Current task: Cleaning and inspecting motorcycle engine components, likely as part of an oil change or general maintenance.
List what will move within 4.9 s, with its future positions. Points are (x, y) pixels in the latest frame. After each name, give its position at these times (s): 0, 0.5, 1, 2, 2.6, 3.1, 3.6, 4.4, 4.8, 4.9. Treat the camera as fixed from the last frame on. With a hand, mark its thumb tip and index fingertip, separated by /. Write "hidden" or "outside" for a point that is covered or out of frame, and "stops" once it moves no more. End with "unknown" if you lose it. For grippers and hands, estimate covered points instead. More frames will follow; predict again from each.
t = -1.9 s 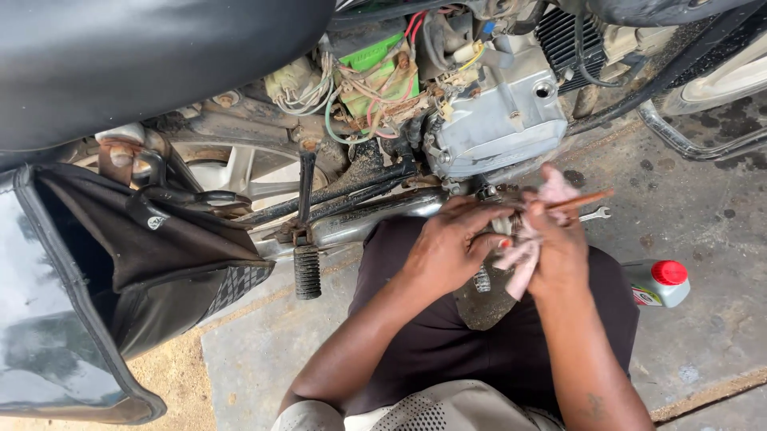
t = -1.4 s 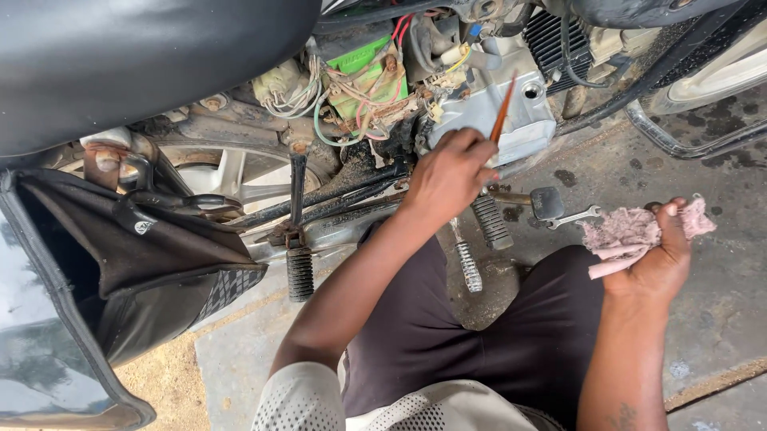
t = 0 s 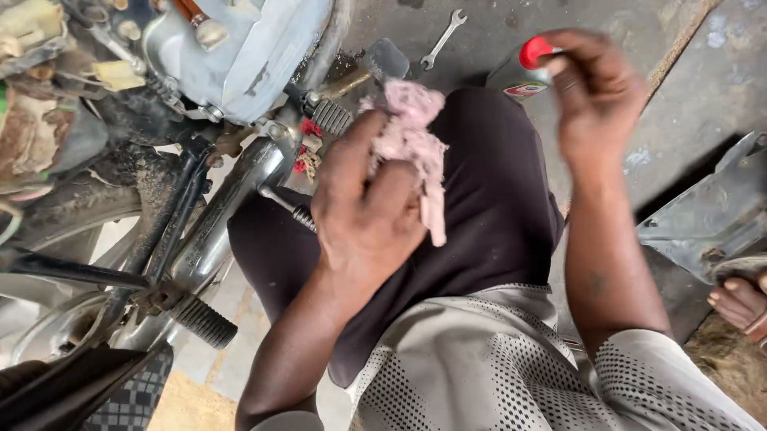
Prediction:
pink rag: (410, 144) (480, 131) (433, 104) hidden hidden hidden hidden hidden hidden hidden
grey oil bottle: (519, 75) (519, 75) (485, 91) (426, 120) (429, 122) (429, 119) (434, 116) stops
red bottle cap: (537, 51) (537, 51) (500, 70) (437, 103) (435, 106) (439, 102) (477, 70) hidden hidden hidden
pink-handled pliers: hidden (493, 157) (493, 157) (493, 157) (493, 157) (493, 157) (493, 157) (503, 158) (510, 154) (510, 154)
left hand: (416, 158)/(401, 171) (492, 143)/(487, 127) (423, 107)/(428, 94) (449, 137)/(423, 94) (435, 142)/(430, 95) stops
right hand: (545, 65)/(548, 47) (524, 91)/(565, 33) unknown

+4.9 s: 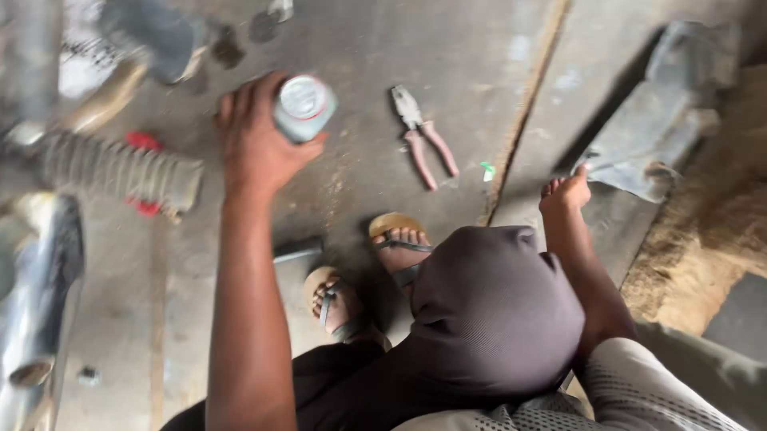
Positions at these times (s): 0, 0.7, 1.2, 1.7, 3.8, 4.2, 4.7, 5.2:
grey oil bottle: (302, 111) (313, 114) (307, 111) (310, 105) (320, 110) (321, 112) (317, 106) (316, 114)
pink-handled pliers: (421, 134) (421, 134) (411, 139) (422, 180) (302, 111) (310, 112) (365, 145) (365, 145)
grey metal cover panel: (658, 114) (676, 22) (616, 88) hidden hidden hidden hidden hidden
silver foil seal: (302, 96) (314, 96) (312, 94) (316, 86) (330, 95) (332, 96) (329, 90) (315, 101)
left hand: (322, 139)/(287, 75) (330, 143)/(281, 84) (328, 142)/(275, 80) (331, 139)/(280, 80) (329, 138)/(296, 82) (332, 141)/(298, 88) (323, 147)/(287, 82) (331, 146)/(294, 87)
right hand: (590, 158)/(573, 174) (688, 44)/(669, 53) (421, 182)/(446, 140) (463, 180)/(441, 162) (385, 121)/(344, 82) (351, 100)/(359, 76) (363, 75)/(361, 49) (310, 120)/(306, 103)

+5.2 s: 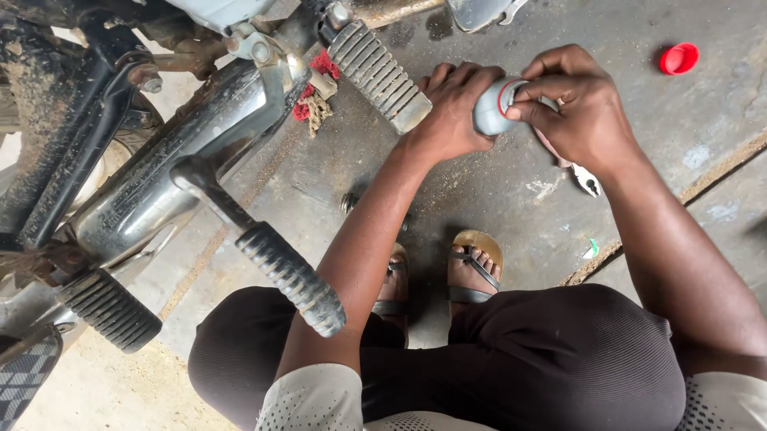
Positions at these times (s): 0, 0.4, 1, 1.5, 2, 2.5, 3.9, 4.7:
right hand: (508, 110)/(515, 94) (526, 68)/(525, 72) (500, 194)/(476, 190) (555, 97)/(512, 88) (531, 91)/(528, 75) (479, 208)/(464, 200) (512, 111)/(508, 81) (543, 97)/(512, 95)

